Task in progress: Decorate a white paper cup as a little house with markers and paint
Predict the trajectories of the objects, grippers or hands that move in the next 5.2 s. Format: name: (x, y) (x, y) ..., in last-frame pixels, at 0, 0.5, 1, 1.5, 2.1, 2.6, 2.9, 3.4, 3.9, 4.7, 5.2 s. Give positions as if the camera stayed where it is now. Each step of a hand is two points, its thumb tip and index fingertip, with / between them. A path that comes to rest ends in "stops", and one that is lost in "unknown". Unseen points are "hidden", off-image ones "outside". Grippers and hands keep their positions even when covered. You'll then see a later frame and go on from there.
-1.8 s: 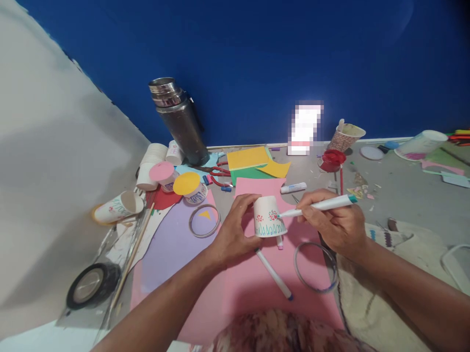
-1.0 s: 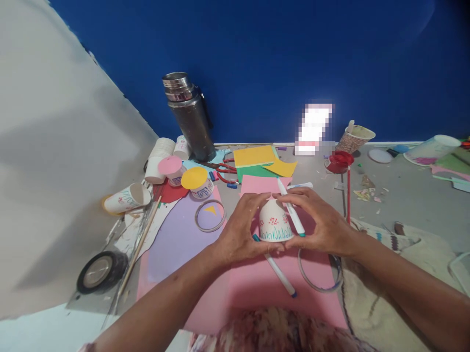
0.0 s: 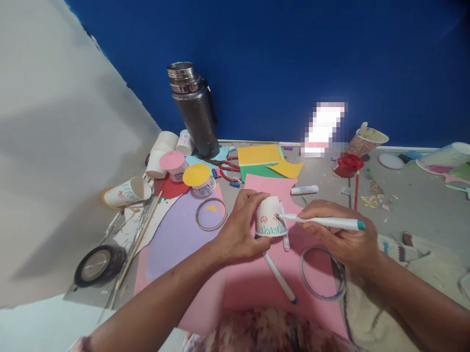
left hand: (273, 237)/(274, 200) (277, 240)/(276, 202) (281, 240)/(276, 203) (282, 240)/(275, 204) (281, 239)/(272, 202) (282, 240)/(272, 202) (283, 239)/(272, 202) (282, 239)/(272, 203) (282, 241)/(273, 203) stops
right hand: (303, 222)/(297, 221) (302, 221)/(296, 221) (303, 218)/(299, 219) (306, 216)/(301, 220) (309, 216)/(305, 220) (311, 215)/(306, 219) (310, 216)/(305, 220) (309, 218)/(305, 223) (310, 221)/(304, 226) (308, 223)/(302, 227) (307, 225)/(302, 231)

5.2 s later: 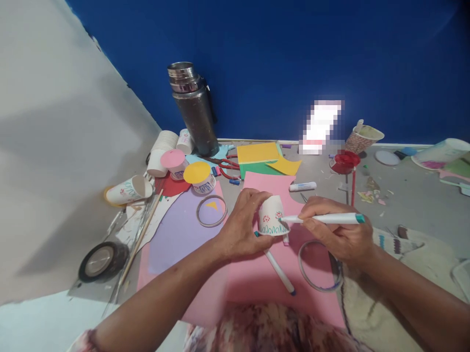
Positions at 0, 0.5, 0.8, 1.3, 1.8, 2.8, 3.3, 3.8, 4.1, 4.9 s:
white paper cup with house drawings: (272, 216) (274, 214) (275, 215) (275, 215) (275, 215) (275, 215) (274, 213) (278, 216) (282, 209) (277, 210)
white marker with teal end: (323, 219) (328, 214) (324, 217) (327, 215) (322, 215) (324, 214) (331, 209) (297, 205) (310, 196) (336, 209)
left hand: (278, 237)/(276, 201) (281, 235)/(275, 199) (281, 235)/(276, 200) (282, 235)/(277, 201) (282, 235)/(276, 200) (281, 235)/(277, 201) (282, 234)/(274, 198) (282, 238)/(277, 195) (282, 238)/(272, 189) (270, 229)/(271, 193)
right hand: (304, 218)/(299, 224) (309, 214)/(303, 219) (306, 216)/(301, 223) (307, 214)/(302, 217) (305, 215)/(301, 220) (307, 214)/(302, 220) (312, 209)/(305, 208) (282, 240)/(281, 201) (290, 236)/(293, 191) (317, 208)/(308, 209)

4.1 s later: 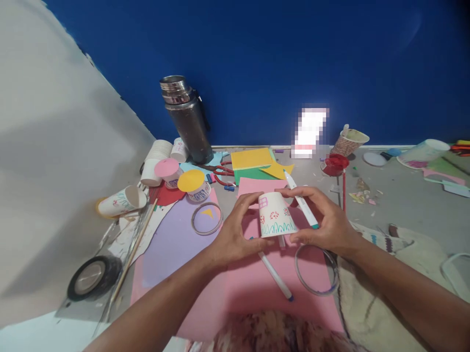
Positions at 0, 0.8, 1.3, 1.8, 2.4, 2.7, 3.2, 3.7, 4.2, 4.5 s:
white marker with teal end: (301, 199) (325, 211) (323, 212) (319, 214) (321, 215) (325, 211) stops
left hand: (276, 242)/(265, 194) (265, 234)/(264, 198) (265, 235)/(266, 199) (267, 235)/(266, 200) (265, 235)/(266, 200) (265, 235)/(266, 200) (264, 235)/(267, 200) (263, 235)/(268, 201) stops
right hand: (284, 240)/(285, 195) (308, 211)/(300, 213) (307, 212)/(299, 215) (304, 215)/(298, 218) (304, 215)/(298, 219) (309, 211)/(301, 218) stops

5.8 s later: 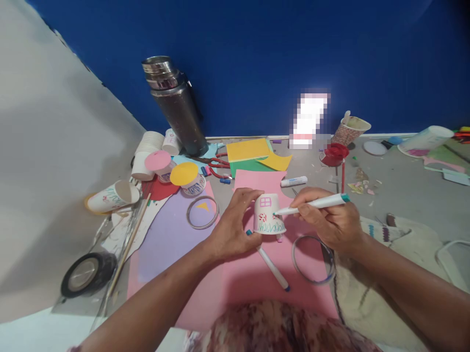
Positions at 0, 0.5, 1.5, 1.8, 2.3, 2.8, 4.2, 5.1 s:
white marker with teal end: (312, 205) (315, 207) (316, 206) (317, 205) (315, 207) (317, 207) (323, 202) (313, 208)
right hand: (299, 204)/(293, 212) (300, 205)/(294, 215) (301, 204)/(295, 214) (303, 203)/(296, 212) (300, 205)/(293, 215) (300, 205)/(295, 215) (309, 198)/(302, 208) (298, 207)/(293, 216)

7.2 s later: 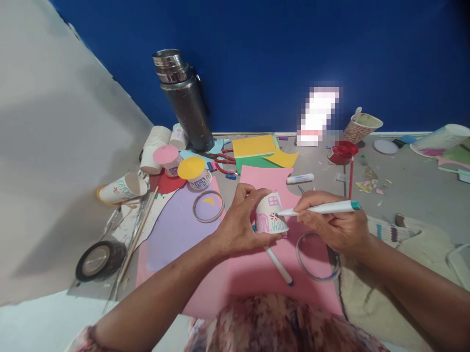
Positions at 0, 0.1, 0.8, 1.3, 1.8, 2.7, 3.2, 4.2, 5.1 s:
right hand: (297, 210)/(295, 215) (297, 210)/(295, 216) (299, 212)/(297, 220) (296, 214)/(293, 221) (294, 218)/(291, 225) (301, 211)/(298, 219) (302, 209)/(298, 216) stops

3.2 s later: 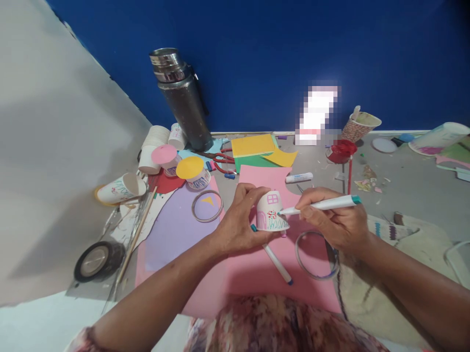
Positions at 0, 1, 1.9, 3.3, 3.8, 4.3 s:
white marker with teal end: (319, 205) (316, 206) (316, 207) (311, 211) (321, 205) (318, 206)

